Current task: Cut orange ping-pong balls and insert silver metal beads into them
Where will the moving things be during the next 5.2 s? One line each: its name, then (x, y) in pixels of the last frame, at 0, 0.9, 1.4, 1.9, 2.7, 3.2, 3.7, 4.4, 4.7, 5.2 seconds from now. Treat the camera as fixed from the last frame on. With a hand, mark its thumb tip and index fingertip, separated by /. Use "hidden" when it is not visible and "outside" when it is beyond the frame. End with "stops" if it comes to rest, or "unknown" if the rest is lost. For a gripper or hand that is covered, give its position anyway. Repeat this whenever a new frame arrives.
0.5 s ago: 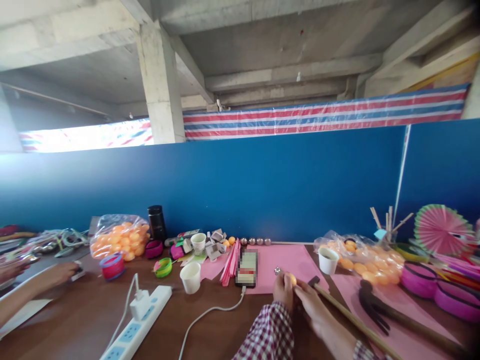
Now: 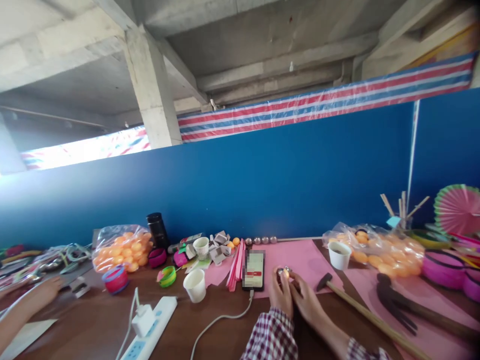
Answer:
orange ping-pong ball with silver studs: (285, 275) (275, 275) (279, 274) (278, 275) (279, 274) (281, 274) stops
left hand: (284, 271)/(281, 267) (273, 270)/(272, 269) (277, 271)/(277, 269) (282, 273)/(278, 268) (286, 277)/(278, 266) (288, 278)/(279, 266) (291, 279)/(282, 267) stops
right hand: (289, 282)/(284, 273) (297, 279)/(288, 268) (298, 277)/(296, 278) (298, 278)/(296, 283) (297, 279)/(296, 284) (296, 275)/(294, 276) (292, 276)/(291, 279) stops

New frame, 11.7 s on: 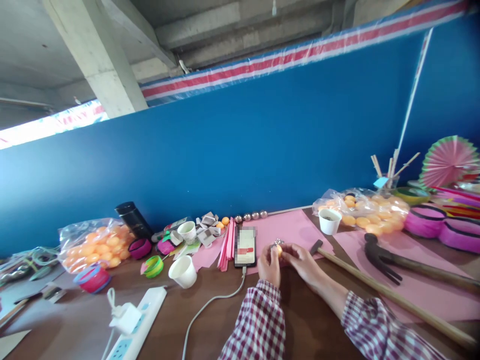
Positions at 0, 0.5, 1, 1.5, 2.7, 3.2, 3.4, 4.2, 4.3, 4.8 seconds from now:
left hand: (275, 247)/(277, 245) (275, 247)/(277, 244) (274, 247)/(275, 245) (267, 246)/(270, 250) stops
right hand: (282, 252)/(276, 246) (280, 255)/(274, 245) (279, 258)/(276, 246) (287, 259)/(278, 248) (281, 256)/(277, 248) (284, 258)/(279, 247) (289, 260)/(279, 247) (292, 258)/(285, 262) (291, 257)/(288, 264) (290, 256)/(289, 263)

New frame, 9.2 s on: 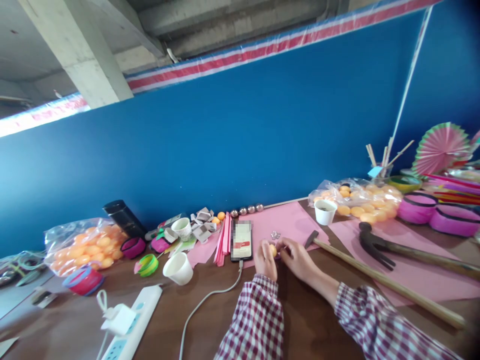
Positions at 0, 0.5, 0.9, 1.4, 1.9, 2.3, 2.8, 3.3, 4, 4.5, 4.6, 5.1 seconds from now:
left hand: (266, 240)/(275, 246) (273, 241)/(273, 236) (268, 240)/(273, 235) (270, 240)/(275, 237) (265, 241)/(270, 236) (268, 241)/(272, 237) (270, 241)/(275, 241) stops
right hand: (283, 251)/(278, 252) (276, 255)/(270, 241) (275, 252)/(270, 240) (276, 251)/(270, 238) stops

